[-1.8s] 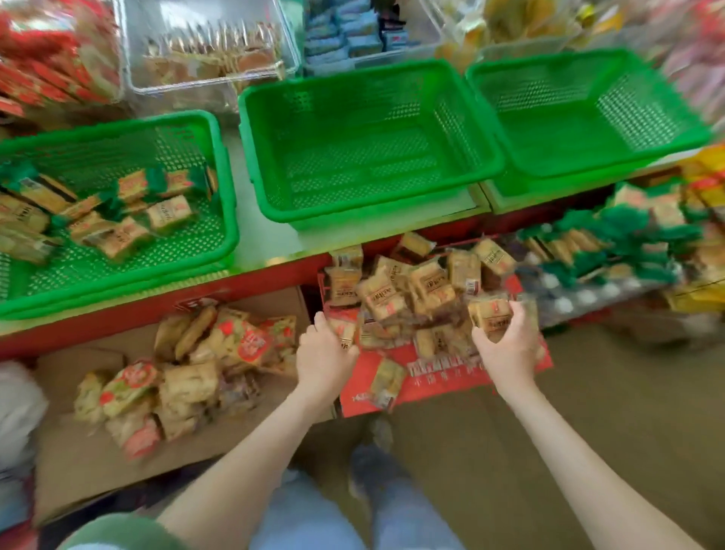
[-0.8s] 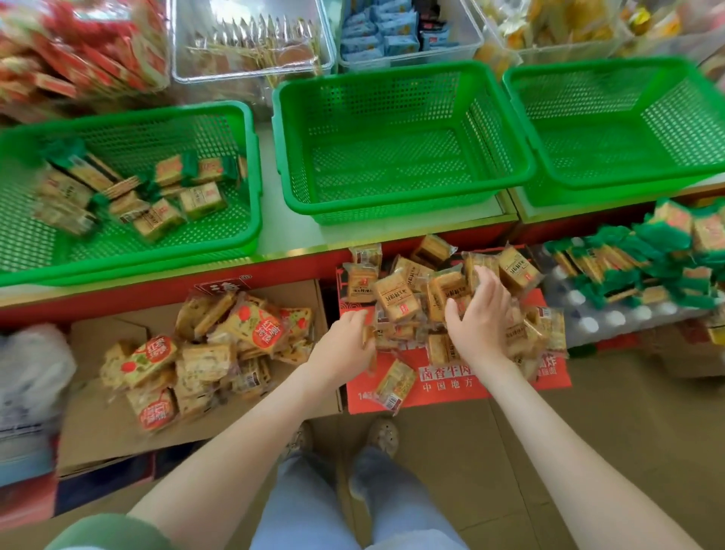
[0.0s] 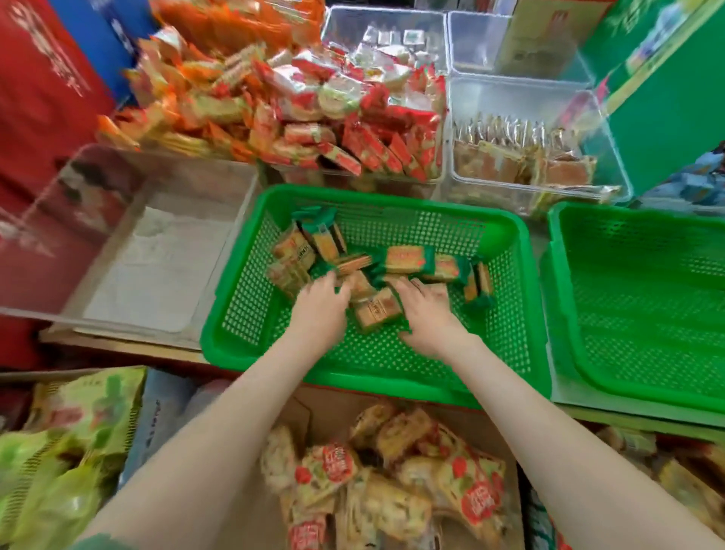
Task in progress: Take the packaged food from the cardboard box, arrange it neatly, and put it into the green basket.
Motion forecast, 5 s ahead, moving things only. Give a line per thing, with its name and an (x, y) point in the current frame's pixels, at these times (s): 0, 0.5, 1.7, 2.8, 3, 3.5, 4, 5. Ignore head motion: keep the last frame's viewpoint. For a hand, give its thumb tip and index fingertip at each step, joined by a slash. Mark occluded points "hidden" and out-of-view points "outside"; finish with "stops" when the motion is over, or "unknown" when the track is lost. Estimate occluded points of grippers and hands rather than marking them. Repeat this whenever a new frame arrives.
tan clear-wrapped cracker pack: (356, 284) (361, 299) outside outside hidden hidden hidden hidden
tan clear-wrapped cracker pack: (377, 308) (377, 318) outside hidden hidden hidden hidden hidden
tan clear-wrapped cracker pack: (436, 295) (436, 295) (436, 295) (436, 295) (436, 295) (418, 300) (401, 321) outside
tan clear-wrapped cracker pack: (287, 276) (287, 276) (287, 276) (287, 276) (287, 276) (287, 276) (401, 340) outside
left hand: (338, 309)/(351, 267) (343, 303)/(357, 288) outside outside (626, 445)/(627, 399) (339, 321)/(329, 298) (291, 283)/(301, 266) outside
right hand: (403, 328)/(394, 273) (399, 321)/(387, 288) outside outside (704, 441)/(716, 391) (434, 326)/(425, 282) (415, 335)/(402, 295) outside

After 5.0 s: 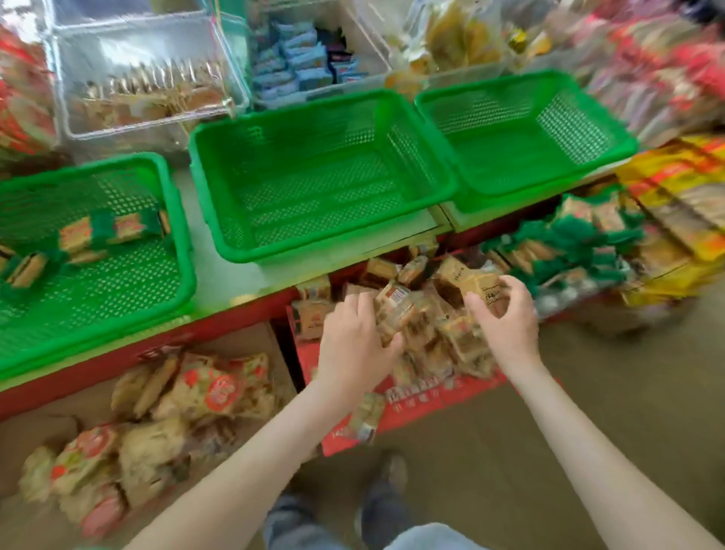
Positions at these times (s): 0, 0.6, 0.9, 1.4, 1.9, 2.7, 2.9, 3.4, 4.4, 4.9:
tan clear-wrapped cracker pack: (485, 291) (497, 306) (496, 303) (497, 309) (497, 309) (497, 309) (497, 309) (497, 309) (497, 309) hidden
tan clear-wrapped cracker pack: (391, 304) (438, 298) (441, 296) (453, 296) hidden hidden hidden hidden hidden hidden
tan clear-wrapped cracker pack: outside outside outside outside outside outside outside (2, 285) (406, 266) (438, 275)
pair of green-edged cracker packs: (25, 270) (25, 270) (25, 270) (25, 270) (25, 270) (16, 274) (12, 286) (56, 264) (51, 281) (51, 281)
left hand: (398, 329)/(372, 304) (444, 311)/(418, 281) (441, 311)/(425, 271) (444, 293)/(430, 264) (261, 298)/(256, 269) outside outside (3, 302)/outside (346, 318)/(334, 282) (388, 339)/(376, 293)
right hand: (471, 293)/(497, 276) (486, 313)/(507, 288) (486, 308)/(501, 285) (491, 308)/(509, 284) (309, 267)/(313, 228) (47, 301)/(2, 269) (54, 301)/(3, 273) (98, 276)/(59, 242) (399, 287)/(413, 250) (434, 286)/(445, 255)

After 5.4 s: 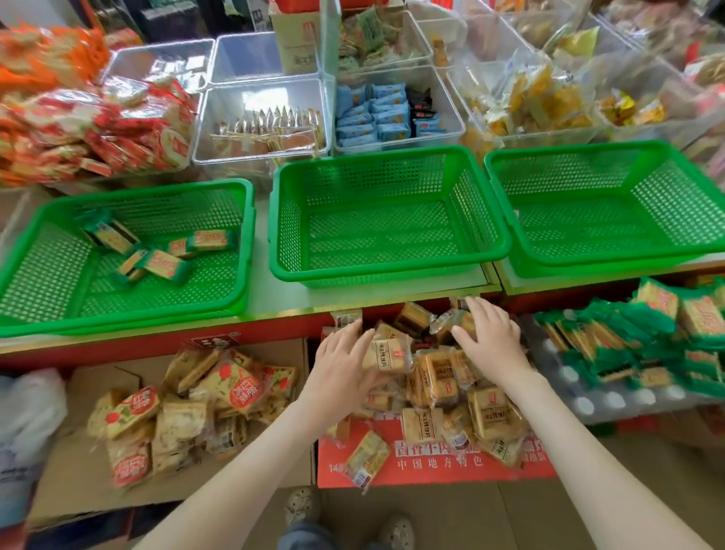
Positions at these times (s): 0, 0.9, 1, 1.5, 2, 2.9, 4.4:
pair of green-edged cracker packs: (153, 265) (161, 267) (161, 270) (148, 266) (156, 244) (607, 374) (655, 297)
green-edged cracker pack: (211, 239) (210, 239) (214, 242) (196, 259) (217, 245) (662, 399) (721, 303)
left hand: (377, 360)/(372, 322) (150, 273)/(176, 245) (152, 271)/(173, 249) (127, 282)/(130, 259) (145, 265)/(135, 229) (590, 396)/(587, 339) (664, 311)/(637, 274)
right hand: (454, 324)/(469, 295) (203, 261)/(202, 221) (212, 256)/(208, 218) (203, 274)/(193, 247) (213, 265)/(208, 226) (648, 415)/(680, 372) (714, 310)/outside

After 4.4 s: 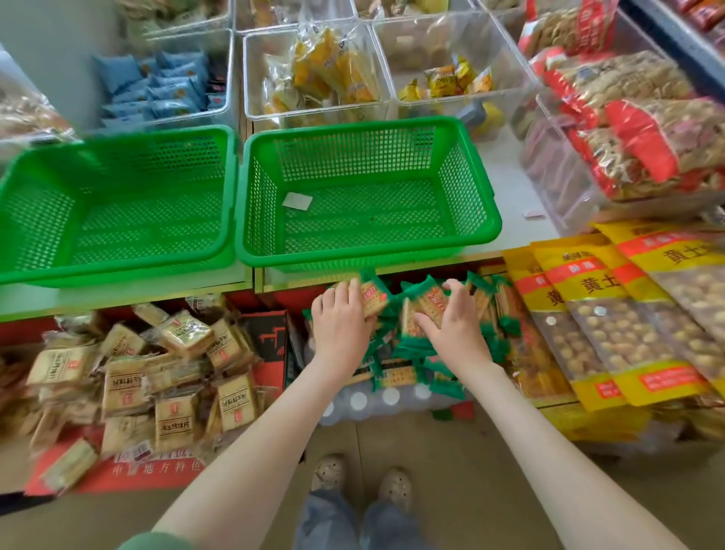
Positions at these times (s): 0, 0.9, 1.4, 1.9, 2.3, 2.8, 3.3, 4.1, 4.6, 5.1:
pair of green-edged cracker packs: (369, 297) (387, 301) hidden hidden hidden hidden hidden hidden hidden hidden
green-edged cracker pack: (431, 303) (441, 313) hidden hidden hidden hidden hidden hidden hidden hidden
green-edged cracker pack: outside outside outside outside outside outside outside outside (291, 359) (433, 286)
green-edged cracker pack: outside outside outside outside outside outside outside outside (225, 329) (393, 294)
left hand: (374, 312)/(352, 272) (395, 315)/(375, 276) (269, 354)/(258, 322) outside outside outside outside outside (223, 339)/(228, 284) (385, 325)/(374, 286)
right hand: (417, 311)/(442, 281) (435, 303)/(456, 267) (289, 338)/(296, 299) outside outside outside outside outside (292, 360)/(326, 316) (423, 293)/(457, 267)

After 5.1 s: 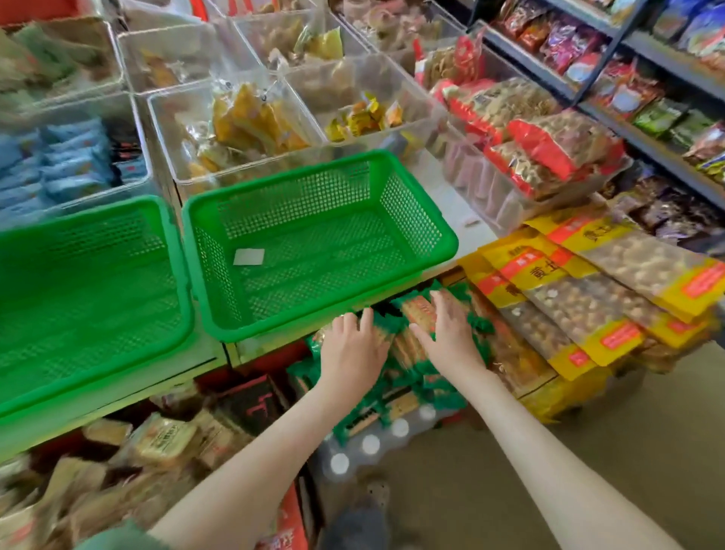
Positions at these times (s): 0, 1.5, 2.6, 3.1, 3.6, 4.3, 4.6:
green-edged cracker pack: outside outside outside outside outside (64, 538) (294, 414)
green-edged cracker pack: outside outside outside outside outside outside (424, 423)
left hand: (384, 361)/(361, 326) outside outside outside outside outside/(60, 462) (308, 420)/(286, 367)
right hand: (412, 321)/(433, 288) outside outside outside outside outside/(225, 525) (413, 450)/(432, 382)

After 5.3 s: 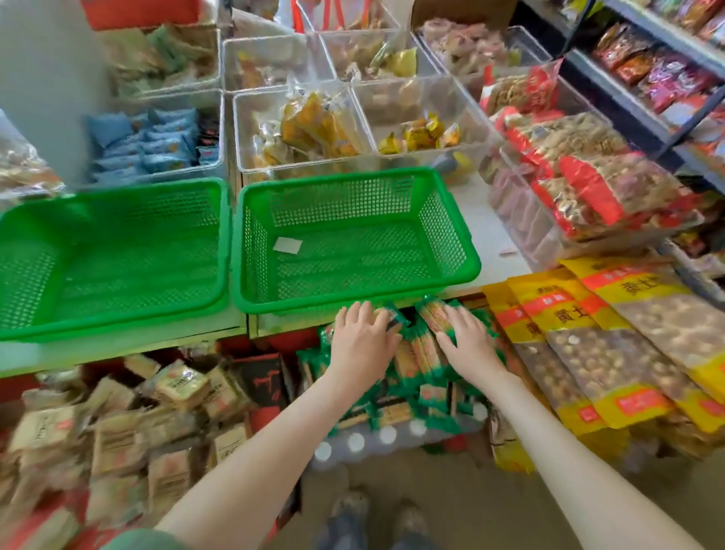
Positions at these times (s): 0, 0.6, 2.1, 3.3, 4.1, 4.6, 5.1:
green-edged cracker pack: (389, 319) (373, 332) hidden hidden hidden hidden hidden
tan clear-wrapped cracker pack: hidden hidden (121, 400) outside (27, 308) (16, 313) outside
tan clear-wrapped cracker pack: (223, 394) (223, 394) (188, 389) outside (43, 299) (36, 310) outside
left hand: (391, 344)/(378, 326) (346, 374)/(335, 344) (100, 442)/(108, 386) outside (7, 318)/(17, 283) (1, 318)/(17, 276) outside
right hand: (440, 329)/(449, 303) (391, 346)/(388, 308) (180, 411)/(195, 362) outside (40, 319)/(48, 287) (23, 332)/(40, 295) outside/(0, 389)

